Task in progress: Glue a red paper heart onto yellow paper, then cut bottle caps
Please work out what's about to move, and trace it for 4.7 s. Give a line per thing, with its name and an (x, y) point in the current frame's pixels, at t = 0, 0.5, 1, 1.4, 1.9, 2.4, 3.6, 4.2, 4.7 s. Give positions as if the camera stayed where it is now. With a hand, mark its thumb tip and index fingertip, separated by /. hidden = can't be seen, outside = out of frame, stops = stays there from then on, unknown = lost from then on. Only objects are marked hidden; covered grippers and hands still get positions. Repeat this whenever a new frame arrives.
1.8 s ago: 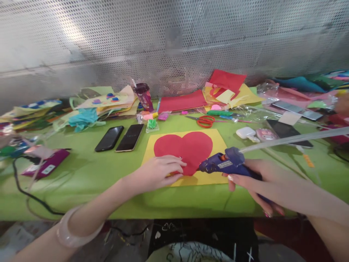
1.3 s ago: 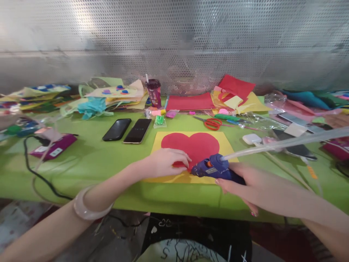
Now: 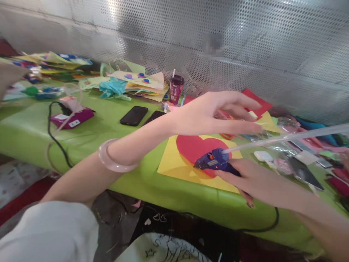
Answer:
blue hot glue gun with glue stick: (215, 161) (214, 158) (213, 157) (213, 154) (212, 153) (213, 154) (220, 155) (223, 158) (224, 157)
left hand: (247, 120)/(256, 115) (254, 126)/(252, 127) (243, 122)/(242, 121) (241, 121)/(239, 121) (242, 123)/(241, 124) (239, 130)/(245, 130) (195, 160)/(202, 160) (196, 155)/(198, 159) (196, 156)/(197, 159)
right hand: (214, 169)/(222, 180) (214, 165)/(227, 176) (214, 165)/(225, 177) (215, 162)/(222, 174) (213, 161)/(218, 171) (215, 164)/(219, 171) (220, 164)/(229, 178) (223, 166)/(232, 180) (224, 167)/(237, 178)

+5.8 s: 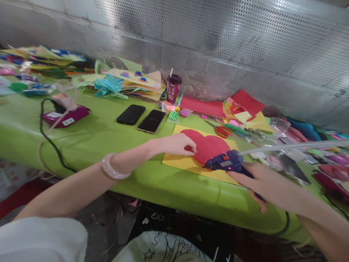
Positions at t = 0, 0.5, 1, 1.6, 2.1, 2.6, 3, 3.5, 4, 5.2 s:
blue hot glue gun with glue stick: (227, 162) (232, 163) (236, 164) (237, 165) (234, 168) (236, 169) stops
right hand: (228, 172)/(231, 180) (232, 170)/(242, 183) (235, 171)/(245, 191) (236, 173)/(241, 190) (233, 177)/(239, 189) (236, 178)/(243, 189) (235, 177)/(241, 189) (236, 177)/(242, 190) (235, 177)/(240, 189) (237, 179)/(242, 193)

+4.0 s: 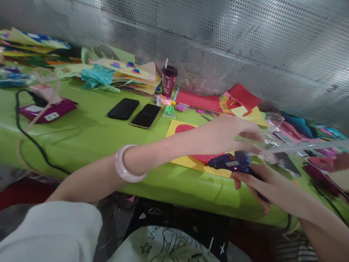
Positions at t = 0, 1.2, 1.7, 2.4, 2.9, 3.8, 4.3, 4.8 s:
blue hot glue gun with glue stick: (232, 163) (233, 164) (240, 170) (231, 167) (232, 166) (260, 164) (266, 171) (266, 170)
left hand: (260, 147)/(259, 146) (200, 157)/(199, 158) (200, 157)/(199, 159) (199, 157)/(198, 158) (199, 158)/(198, 159) (197, 147)/(204, 154) (200, 158)/(203, 166) (196, 154)/(200, 162)
right hand: (232, 172)/(236, 183) (234, 173)/(238, 187) (238, 179)/(246, 196) (231, 177)/(242, 192) (233, 176)/(238, 185) (257, 173)/(270, 189) (266, 182)/(269, 194) (266, 181)/(272, 195)

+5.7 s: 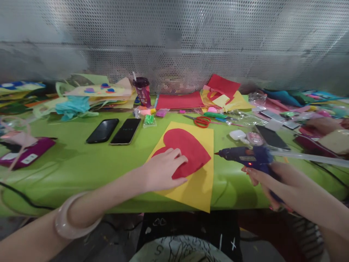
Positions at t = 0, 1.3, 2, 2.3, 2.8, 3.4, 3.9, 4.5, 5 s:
blue hot glue gun with glue stick: (249, 157) (202, 174) (206, 172) (210, 170) (218, 168) (216, 165) (224, 165) (226, 165) (219, 160)
red paper heart: (183, 152) (180, 152) (178, 153) (177, 153) (177, 153) (174, 156) stops
left hand: (187, 177)/(186, 162) (176, 170)/(177, 173) (175, 170)/(177, 173) (175, 170)/(177, 174) (172, 170)/(177, 173) (163, 173)/(182, 170) (195, 151)/(203, 142) (257, 141)/(250, 145) (187, 163)/(185, 160)
right hand: (245, 168)/(253, 183) (201, 184)/(203, 186) (206, 184)/(211, 189) (209, 181)/(214, 186) (217, 181)/(221, 183) (220, 171)/(227, 177) (228, 177)/(232, 176) (228, 175)/(234, 179) (224, 170)/(233, 180)

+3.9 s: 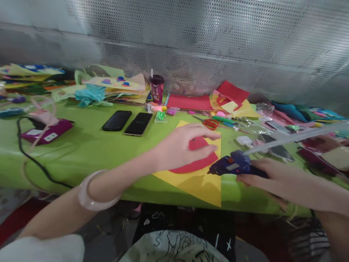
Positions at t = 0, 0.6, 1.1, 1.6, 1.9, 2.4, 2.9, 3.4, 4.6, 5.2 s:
blue hot glue gun with glue stick: (233, 165) (237, 164) (230, 160) (223, 160) (209, 165) (204, 166) (203, 164) (206, 165) (249, 154) (243, 149)
yellow paper sheet: (191, 159) (191, 159) (191, 159) (195, 154) (195, 154) (195, 154) (195, 154) (195, 154) (195, 154) (191, 151)
left hand: (214, 147)/(221, 140) (273, 143)/(265, 147) (202, 158)/(199, 156) (182, 165)/(181, 168) (179, 165)/(180, 167) (180, 165)/(179, 167) (179, 164)/(179, 166) (179, 165)/(179, 167) (181, 164)/(182, 166) (155, 163)/(173, 159)
right hand: (237, 176)/(238, 176) (239, 173)/(242, 178) (235, 168)/(241, 179) (223, 170)/(229, 179) (209, 174)/(208, 175) (205, 174)/(207, 179) (203, 173)/(203, 177) (206, 175)/(210, 179) (246, 158)/(244, 172) (237, 153)/(234, 165)

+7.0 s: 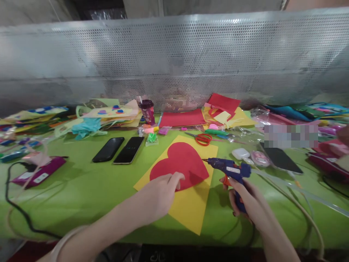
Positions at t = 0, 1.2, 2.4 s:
blue hot glue gun with glue stick: (231, 169) (234, 170) (158, 160)
left hand: (167, 192)/(183, 184) (186, 186)/(199, 180) (151, 185)/(157, 187)
right hand: (227, 175)/(225, 186) (229, 176)/(225, 185) (187, 173)/(190, 157)

